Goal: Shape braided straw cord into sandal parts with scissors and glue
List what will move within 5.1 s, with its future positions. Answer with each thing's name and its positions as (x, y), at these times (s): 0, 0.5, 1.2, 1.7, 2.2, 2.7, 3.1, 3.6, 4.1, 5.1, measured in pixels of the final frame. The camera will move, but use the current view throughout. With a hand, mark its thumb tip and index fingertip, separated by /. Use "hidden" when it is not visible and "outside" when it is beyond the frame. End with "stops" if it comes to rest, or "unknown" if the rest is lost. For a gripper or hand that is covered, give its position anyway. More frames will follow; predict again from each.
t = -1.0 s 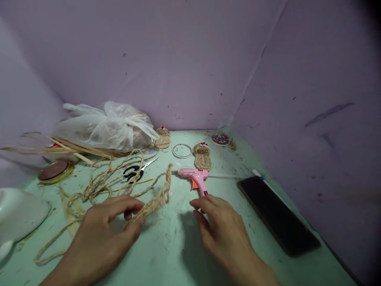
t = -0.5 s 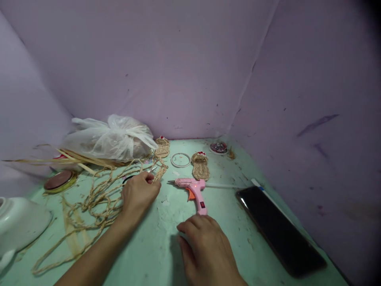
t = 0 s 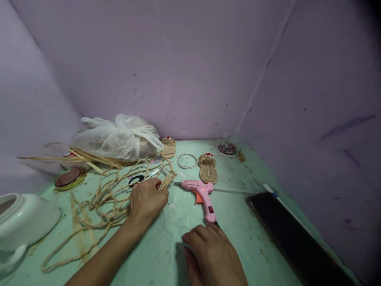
woven straw sandal sole: (165, 184) (151, 231) (151, 238) (146, 247) (148, 246) (149, 246) (150, 248) (152, 250) (140, 247) outside
tangled braided straw cord: (110, 195) (110, 195) (110, 195) (110, 195) (110, 195) (110, 195) (110, 195) (110, 195) (110, 195) (100, 202)
left hand: (162, 187)/(162, 187) (144, 236)/(147, 236) (137, 255)/(141, 234) (139, 254)/(142, 254) (143, 254)/(144, 258) (142, 254)/(145, 256) (146, 251)/(147, 256) (139, 257)/(139, 261) (126, 254)/(126, 260) unknown
right hand: (191, 249)/(183, 249) (186, 253)/(176, 257) (185, 251)/(177, 250) (156, 245)/(147, 242) (152, 249)/(150, 250) (152, 249)/(147, 245) (151, 248)/(148, 247) (178, 229)/(164, 223) (172, 226)/(167, 217) (114, 204)/(114, 203)

